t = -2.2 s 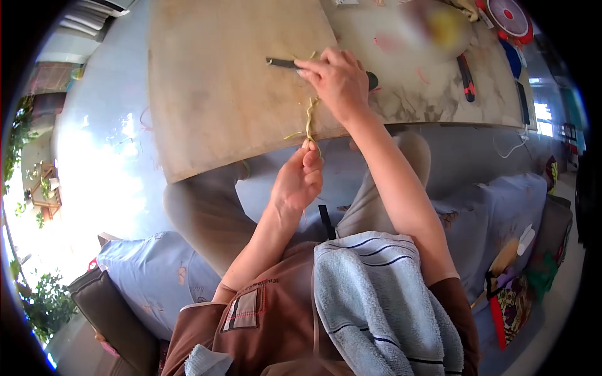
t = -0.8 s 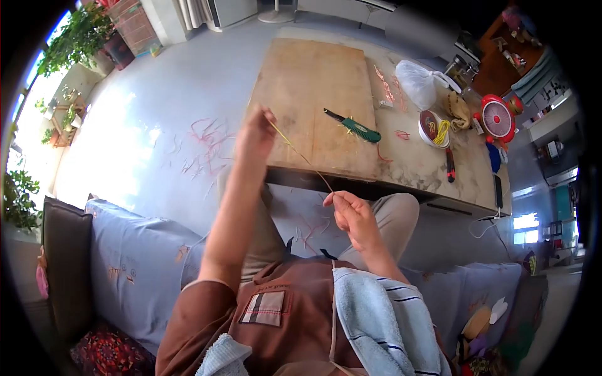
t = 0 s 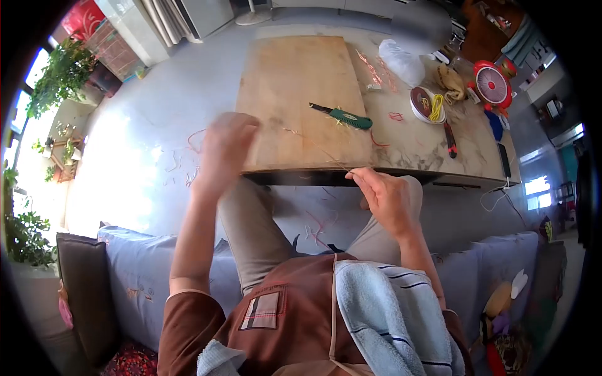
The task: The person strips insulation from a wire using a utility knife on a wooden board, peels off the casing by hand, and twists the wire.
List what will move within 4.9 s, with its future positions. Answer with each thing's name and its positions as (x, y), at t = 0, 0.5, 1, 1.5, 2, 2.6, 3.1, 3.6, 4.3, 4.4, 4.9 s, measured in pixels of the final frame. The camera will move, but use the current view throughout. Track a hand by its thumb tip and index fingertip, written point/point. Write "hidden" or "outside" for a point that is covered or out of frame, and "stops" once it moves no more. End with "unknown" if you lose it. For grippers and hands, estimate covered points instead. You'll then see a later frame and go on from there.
bare copper wire: (306, 141) (343, 146) (334, 141) (345, 163) (368, 169) (374, 176) hidden hidden (377, 182) (381, 184) (390, 115)
left hand: (254, 129)/(253, 126) (339, 118)/(351, 129) (340, 115)/(344, 123) (338, 169)/(346, 163) (364, 183)/(370, 177) (368, 181)/(368, 182) (354, 157)/(365, 156) (361, 156)/(368, 163) (395, 166)/(404, 176) (403, 167)/(411, 175) (428, 179)/(424, 189)
right hand: (358, 180)/(356, 177) (365, 176)/(365, 171) (344, 166)/(344, 155) (366, 167)/(364, 164) (392, 174)/(395, 173) (395, 178)/(402, 181) (358, 184)/(368, 162) (359, 178)/(358, 170) (410, 196)/(391, 201) (412, 194)/(399, 201) (418, 197)/(411, 201)

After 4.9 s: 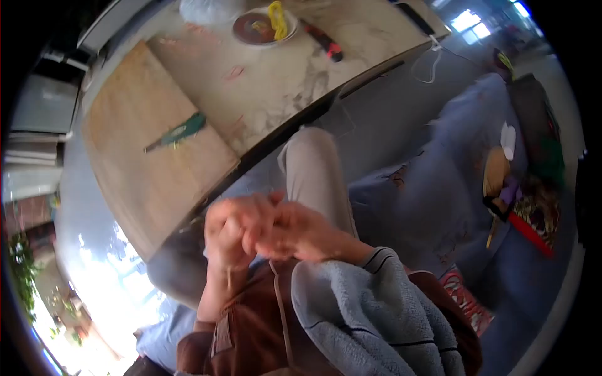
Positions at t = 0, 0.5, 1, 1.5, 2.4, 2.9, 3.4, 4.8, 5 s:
bare copper wire: (204, 101) (201, 40) (207, 36) stops
large yellow wire bundle: (277, 21) (277, 21) (277, 21) (279, 15) (266, 7) (273, 11) (274, 13) stops
reddish-brown abrasive disc: (255, 28) (255, 28) (255, 28) (255, 28) (261, 21) (266, 21) (264, 38) stops
small coiled yellow wire: hidden hidden hidden hidden hidden hidden (290, 8) (229, 172) (228, 168)
left hand: (249, 213)/(258, 225) (171, 40)/(185, 40) (167, 194)/(159, 193) (190, 254)/(181, 245) (214, 231)/(207, 223) (226, 209)/(221, 201) (235, 209)/(230, 200) (211, 190)/(215, 187) (214, 194)/(217, 187)
right hand: (262, 231)/(258, 242) (303, 148)/(286, 147) (298, 66)/(298, 61) (279, 24)/(285, 9) (258, 12)/(263, 4) (281, 16)/(289, 11) (286, 11)/(294, 5) (223, 196)/(224, 172) (232, 195)/(227, 163)

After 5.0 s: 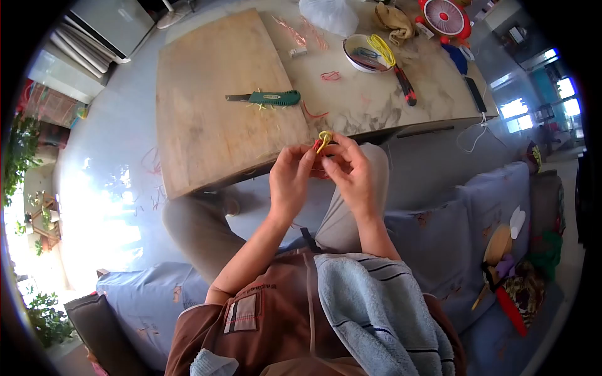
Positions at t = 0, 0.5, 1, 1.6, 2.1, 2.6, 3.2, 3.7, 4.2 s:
small coiled yellow wire: (324, 140) (328, 125) (345, 91) (346, 71) stops
red insulated wire: (317, 155) (339, 137) (386, 127) (317, 199) (291, 226) (285, 215) (279, 222) (286, 205) (288, 207)
left hand: (310, 152)/(311, 150) (329, 129)/(332, 130) (349, 90)/(348, 90) (312, 194)/(316, 176) (288, 228)/(278, 217) (260, 204)/(275, 202) (263, 206)/(265, 203) (270, 208)/(261, 195) (273, 207)/(270, 204)
right hand: (325, 160)/(330, 135) (350, 142)/(352, 126) (391, 129)/(400, 121) (321, 201)/(313, 190) (294, 237)/(284, 222) (293, 225)/(289, 205) (294, 231)/(294, 226) (310, 199)/(305, 201) (304, 195)/(306, 199)

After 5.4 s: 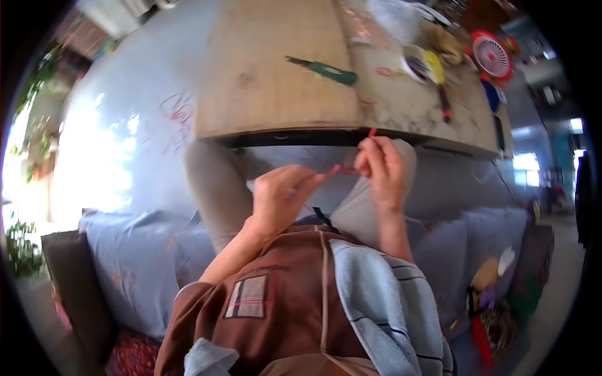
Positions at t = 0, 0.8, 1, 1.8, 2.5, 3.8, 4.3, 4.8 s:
red insulated wire: (343, 170) (360, 157) (364, 153) (391, 156) (396, 178) (352, 186) (345, 219) (375, 183)
left hand: (319, 177)/(314, 176) (343, 167)/(343, 167) (352, 158)/(343, 163) (374, 163)/(387, 174) (355, 190)/(360, 185) (335, 178)/(333, 170) (346, 255)/(367, 255) (398, 156)/(388, 152)
right hand: (365, 143)/(360, 147) (375, 150)/(370, 170) (381, 148)/(384, 152) (408, 161)/(391, 149) (449, 165)/(465, 151) (359, 196)/(342, 208) (338, 219)/(323, 220) (363, 211)/(352, 210)

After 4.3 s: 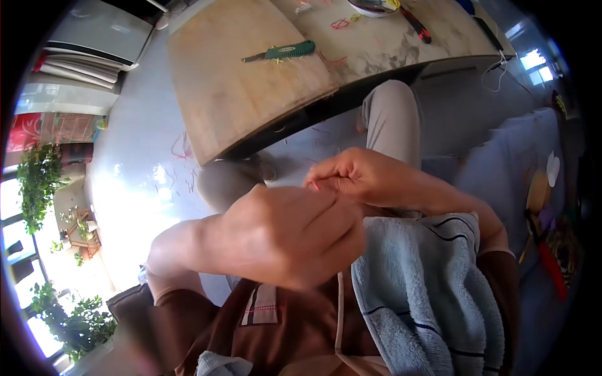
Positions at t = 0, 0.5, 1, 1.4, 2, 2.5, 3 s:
red insulated wire: (315, 187) (328, 138) (332, 107) (383, 172) (338, 158) (343, 129) (297, 127)
left hand: (323, 224)/(343, 217) (340, 98)/(327, 100) (336, 175)/(353, 148) (365, 179)/(368, 143) (334, 126)/(347, 151) (328, 151)/(328, 128) (231, 128)/(222, 98)
right hand: (313, 189)/(304, 195) (325, 172)/(320, 175) (370, 181)/(365, 206) (378, 164)/(373, 164) (342, 123)/(345, 120) (348, 141)/(347, 139) (345, 145)/(323, 148)

